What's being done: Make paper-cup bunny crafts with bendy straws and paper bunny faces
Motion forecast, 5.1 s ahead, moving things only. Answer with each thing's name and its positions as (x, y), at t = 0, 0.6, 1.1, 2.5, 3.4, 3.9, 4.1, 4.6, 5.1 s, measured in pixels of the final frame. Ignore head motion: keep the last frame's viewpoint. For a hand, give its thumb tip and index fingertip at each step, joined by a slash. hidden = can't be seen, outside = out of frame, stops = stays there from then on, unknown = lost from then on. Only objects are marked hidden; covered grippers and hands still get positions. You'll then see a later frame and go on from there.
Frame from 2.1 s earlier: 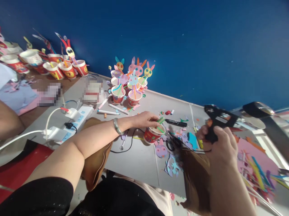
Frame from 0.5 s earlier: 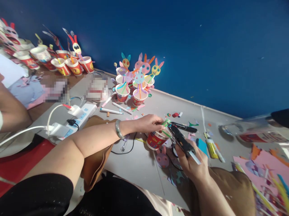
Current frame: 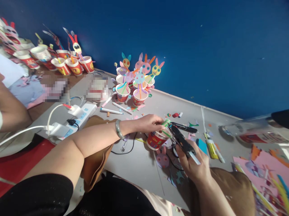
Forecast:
black hot glue gun: (182, 140) (180, 141) (180, 141) (181, 141) (190, 140) (192, 130) (189, 130) stops
right hand: (177, 145)/(179, 144) (177, 146)/(178, 143) (177, 146)/(178, 142) (177, 146)/(178, 142) (185, 145)/(188, 140) (190, 134)/(194, 131) (187, 135)/(192, 131) (166, 158)/(166, 158) (162, 157)/(165, 157)

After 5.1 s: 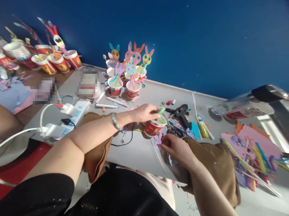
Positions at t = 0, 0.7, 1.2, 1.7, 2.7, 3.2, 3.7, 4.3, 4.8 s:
pink paper bunny face: (158, 142) (158, 143) (158, 143) (181, 134) (168, 104) (166, 104) stops
left hand: (160, 116)/(158, 118) (161, 117)/(157, 119) (161, 117)/(157, 120) (161, 117)/(156, 120) (163, 117)/(162, 119) (163, 118)/(161, 119) (166, 116)/(161, 120) (168, 113)/(155, 118) (166, 113)/(157, 119)
right hand: (160, 143)/(163, 142) (163, 140)/(163, 140) (164, 140)/(164, 142) (189, 133)/(191, 133) (171, 107)/(176, 109) (168, 106)/(174, 109) (167, 106)/(173, 109) (167, 107)/(172, 109) (163, 109)/(167, 111)

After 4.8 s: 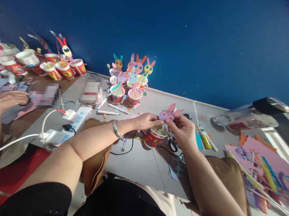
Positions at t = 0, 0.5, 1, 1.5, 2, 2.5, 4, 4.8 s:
left hand: (167, 122)/(158, 128) (162, 128)/(161, 129) (163, 129)/(162, 130) stops

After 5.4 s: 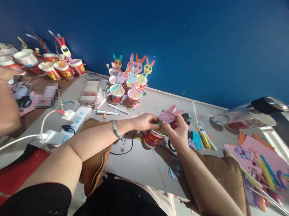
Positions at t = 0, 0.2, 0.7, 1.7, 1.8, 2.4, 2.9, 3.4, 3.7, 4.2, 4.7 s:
red paper cup with green straws: (154, 137) (154, 137) (154, 132) (157, 125) (157, 125) (151, 109) (152, 114) (151, 109) (151, 106) (149, 107) (149, 108)
pink paper bunny face: (167, 116) (166, 115) (162, 109) (159, 102) (160, 102) (147, 84) (158, 97) (154, 93) (150, 88) (152, 91) (152, 93)
left hand: (163, 129)/(163, 128) (163, 128)/(163, 128) (163, 123)/(160, 122) (162, 114)/(159, 115) (164, 115)/(160, 116) (154, 96)/(149, 101) (156, 107)/(153, 109) (153, 102)/(151, 105) (151, 98)/(147, 103) (151, 100)/(149, 104) (151, 102)/(149, 104)
right hand: (162, 120)/(165, 117) (163, 120)/(166, 118) (159, 128)/(163, 113) (153, 127)/(163, 112) (153, 127)/(162, 112) (159, 123)/(159, 123) (157, 124)/(163, 114) (155, 129)/(154, 130) (148, 132)/(149, 133) (148, 131)/(148, 130) (150, 130)/(151, 132)

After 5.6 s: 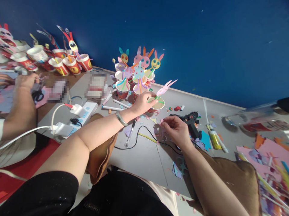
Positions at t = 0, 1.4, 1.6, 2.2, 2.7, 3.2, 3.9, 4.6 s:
pink paper bunny face: (163, 90) (156, 89) (157, 89) (158, 88) (157, 88) (154, 87) (151, 89) (150, 89)
left hand: (157, 100)/(158, 98) (151, 99)/(157, 89) (153, 99)/(158, 91) (156, 98)/(158, 91) (155, 98)/(158, 92) (155, 96)/(152, 99) (151, 98)/(156, 89) (153, 100)/(154, 84)
right hand: (161, 122)/(164, 122) (163, 120)/(166, 119) (163, 120)/(166, 117) (160, 121)/(163, 114) (163, 119)/(166, 116) (165, 119)/(166, 116) (186, 112)/(191, 114) (143, 125)/(142, 125)

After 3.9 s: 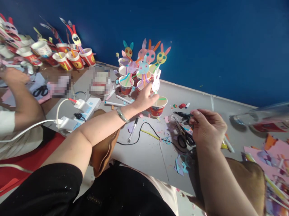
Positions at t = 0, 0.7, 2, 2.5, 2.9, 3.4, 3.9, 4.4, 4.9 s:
red paper cup with green straws: (158, 106) (158, 105) (161, 110) (163, 115) (163, 113) (162, 112) (160, 113) (160, 114) (160, 110)
pink paper bunny face: (156, 85) (155, 85) (170, 92) (178, 108) (177, 111) (171, 96) (170, 101) (170, 102) (171, 94)
left hand: (155, 94)/(161, 85) (157, 97)/(159, 79) (165, 105)/(167, 77) (168, 121)/(176, 86) (168, 117)/(170, 103) (169, 109)/(164, 107) (164, 113)/(168, 108) (164, 114)/(169, 108) (164, 110)/(169, 103)
right hand: (192, 109)/(198, 112) (146, 122)/(145, 122) (162, 122)/(161, 127) (168, 122)/(167, 126) (168, 122)/(167, 125) (173, 121)/(172, 123) (172, 123)/(169, 123) (155, 129)/(149, 127) (157, 118)/(152, 118)

